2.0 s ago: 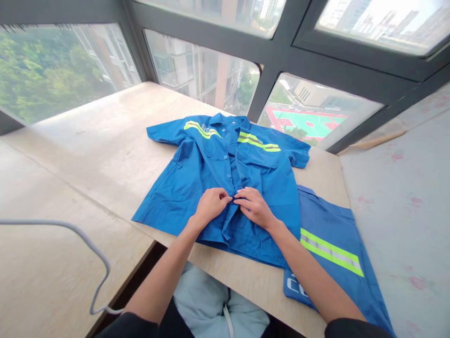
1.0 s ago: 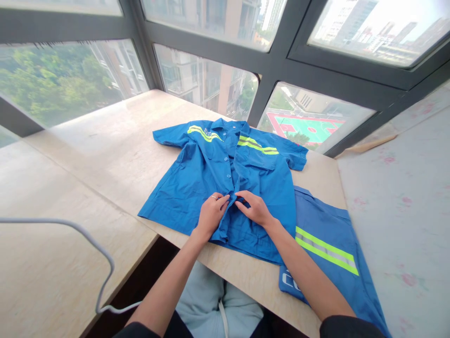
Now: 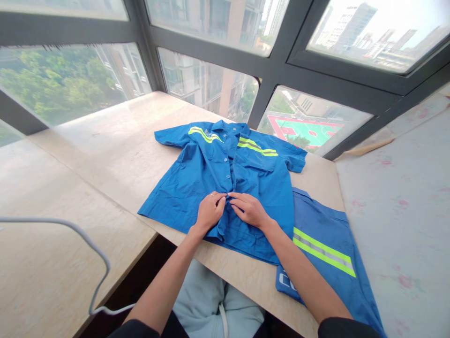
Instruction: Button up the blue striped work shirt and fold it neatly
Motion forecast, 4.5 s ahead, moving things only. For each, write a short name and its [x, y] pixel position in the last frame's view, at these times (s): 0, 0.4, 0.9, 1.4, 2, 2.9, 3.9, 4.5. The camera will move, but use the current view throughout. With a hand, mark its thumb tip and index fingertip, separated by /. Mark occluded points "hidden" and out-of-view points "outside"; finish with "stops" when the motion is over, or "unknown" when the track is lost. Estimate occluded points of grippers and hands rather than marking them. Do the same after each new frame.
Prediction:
right hand: [234, 206]/[228, 204] [235, 205]/[229, 203] [237, 205]/[229, 201] [233, 205]/[230, 206] [233, 200]/[227, 195] [236, 204]/[230, 205] stops

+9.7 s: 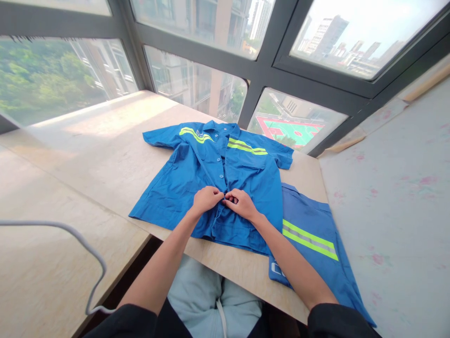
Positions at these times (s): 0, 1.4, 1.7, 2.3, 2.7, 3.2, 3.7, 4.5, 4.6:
blue striped work shirt: [220, 180] [219, 180] [219, 184] [215, 183] [214, 183] [217, 183] [218, 184] [221, 203] [221, 204]
left hand: [220, 194]/[219, 201] [218, 203]/[221, 199] [208, 217]/[211, 212] [213, 216]/[215, 206] [204, 225]/[205, 217] [180, 230]/[188, 224] [169, 227]/[169, 228] [190, 243]/[189, 224] [195, 243]/[193, 225]
right hand: [223, 202]/[225, 199] [230, 192]/[229, 189] [227, 195]/[226, 191] [225, 211]/[222, 195] [246, 239]/[246, 213] [268, 257]/[260, 235] [274, 256]/[267, 243] [322, 297]/[313, 297] [308, 306]/[304, 309]

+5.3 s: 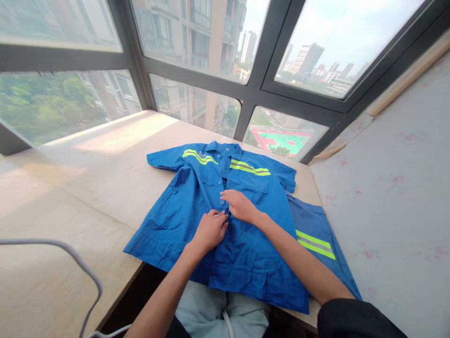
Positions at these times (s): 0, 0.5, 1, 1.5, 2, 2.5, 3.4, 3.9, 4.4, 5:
left hand: [226, 223]/[228, 220] [221, 204]/[219, 204] [220, 201]/[219, 201] [218, 198]/[220, 201] [222, 202]/[224, 204] [225, 202]/[226, 203] [225, 202]/[227, 202] [226, 201]/[227, 202] [226, 201]/[227, 201] [231, 203]/[229, 202]
right hand: [231, 205]/[219, 201] [235, 202]/[232, 205] [229, 205]/[224, 203] [230, 203]/[227, 205] [230, 198]/[228, 198] [233, 203]/[226, 203] [228, 200]/[228, 202] [233, 202]/[226, 202] stops

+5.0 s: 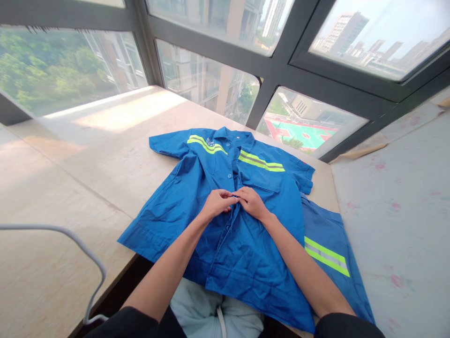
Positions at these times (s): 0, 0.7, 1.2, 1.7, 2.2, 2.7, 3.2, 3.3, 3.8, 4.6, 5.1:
right hand: [238, 197]/[230, 195] [236, 197]/[233, 197] [236, 197]/[233, 198] [237, 198]/[232, 196] [236, 199]/[232, 198] [236, 200]/[233, 198] [237, 198]/[234, 199] [237, 197]/[235, 198] [238, 199]/[234, 201] [235, 204]/[234, 207] [234, 205]/[234, 208]

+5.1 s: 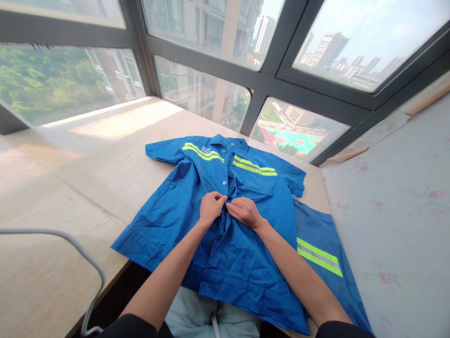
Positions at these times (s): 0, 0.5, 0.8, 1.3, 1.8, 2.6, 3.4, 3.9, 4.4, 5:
blue striped work shirt: [225, 208] [225, 209] [224, 209] [225, 209] [225, 209] [224, 210] [220, 213] [214, 214] [220, 203] [223, 202]
left hand: [226, 196]/[225, 202] [223, 199]/[223, 199] [222, 207]/[225, 204] [222, 206]/[225, 202] [218, 208]/[224, 203] [217, 238]/[214, 217] [124, 233]/[124, 225] [121, 232]/[109, 218] [218, 182]/[220, 180] [223, 184]/[222, 182]
right hand: [227, 208]/[228, 212] [228, 207]/[227, 209] [228, 206]/[225, 204] [227, 208]/[226, 205] [225, 208]/[227, 206] [228, 200]/[226, 199] [233, 193]/[232, 191] [232, 189]/[231, 188] [232, 182]/[224, 180] [234, 187]/[231, 184]

